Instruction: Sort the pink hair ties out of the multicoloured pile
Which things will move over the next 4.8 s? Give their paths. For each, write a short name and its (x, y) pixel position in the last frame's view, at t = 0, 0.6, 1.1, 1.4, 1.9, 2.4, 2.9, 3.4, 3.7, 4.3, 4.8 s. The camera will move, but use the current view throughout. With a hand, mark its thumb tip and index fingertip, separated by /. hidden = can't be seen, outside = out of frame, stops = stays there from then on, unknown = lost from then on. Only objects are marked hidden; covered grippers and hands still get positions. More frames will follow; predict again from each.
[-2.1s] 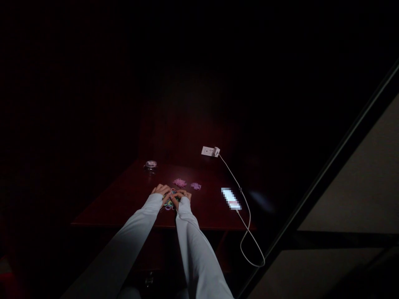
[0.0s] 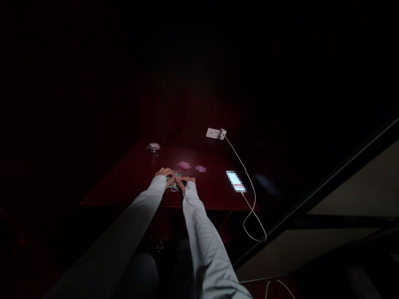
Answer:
pile of multicoloured hair ties: (175, 183) (175, 183) (175, 183) (175, 183) (175, 183) (175, 183) (175, 183) (175, 183) (170, 182) (167, 181) (167, 180)
purple-pink hair tie: hidden hidden hidden (179, 179) (194, 173) (197, 169) hidden hidden hidden hidden hidden
left hand: (174, 176)/(174, 178) (173, 177)/(173, 178) (174, 176)/(174, 176) (174, 176)/(178, 176) (175, 178)/(177, 177) (171, 175)/(174, 173) (168, 175)/(171, 171) (162, 174)/(169, 171) (160, 172)/(166, 170) stops
right hand: (177, 179)/(176, 181) (176, 180)/(176, 181) (177, 178)/(177, 181) (178, 178)/(178, 180) (193, 173)/(190, 174) (192, 171)/(192, 172) (190, 166)/(190, 166) (191, 169)/(188, 169) (172, 186)/(174, 173) (166, 184)/(165, 179) (164, 183)/(163, 182)

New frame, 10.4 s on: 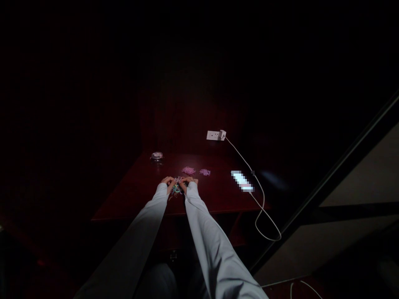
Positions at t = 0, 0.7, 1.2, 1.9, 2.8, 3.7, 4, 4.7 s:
purple-pink hair tie: (180, 179) (204, 173) (205, 170) hidden hidden hidden hidden hidden
left hand: (175, 180)/(174, 184) (174, 181)/(174, 185) (173, 180)/(174, 185) (183, 190)/(183, 179) (173, 183)/(176, 175) (173, 185)/(179, 182) (175, 185)/(179, 182) (178, 183)/(181, 181)
right hand: (178, 181)/(179, 183) (204, 173)/(203, 175) (206, 170)/(205, 172) (191, 172)/(186, 179) (187, 183)/(183, 182) (185, 185)/(185, 184) (182, 192)/(185, 192) (186, 184)/(188, 188)

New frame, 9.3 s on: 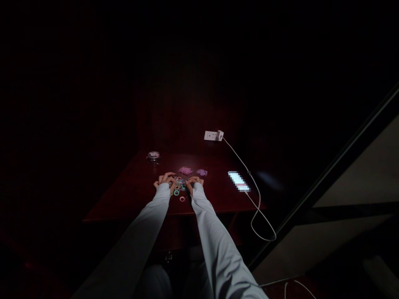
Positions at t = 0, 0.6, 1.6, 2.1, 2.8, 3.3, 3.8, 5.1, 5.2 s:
purple-pink hair tie: (186, 181) (186, 181) (204, 172) hidden hidden hidden hidden hidden hidden
right hand: (186, 181)/(186, 185) (187, 180)/(188, 184) (205, 170)/(204, 174) (209, 172)/(206, 174) (189, 182)/(189, 183) (180, 188)/(180, 182) (185, 180)/(184, 180) (182, 186)/(180, 184) (183, 186)/(181, 185)

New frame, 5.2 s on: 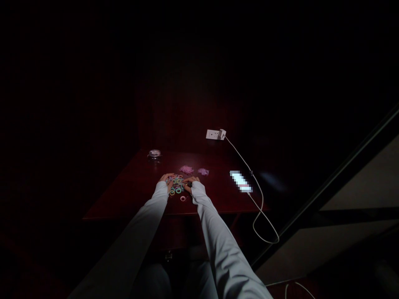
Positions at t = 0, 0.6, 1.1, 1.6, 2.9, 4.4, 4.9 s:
left hand: (172, 181)/(174, 177) (172, 180)/(174, 177) (175, 181)/(176, 178) (174, 180)/(176, 178) (177, 181)/(179, 183) stops

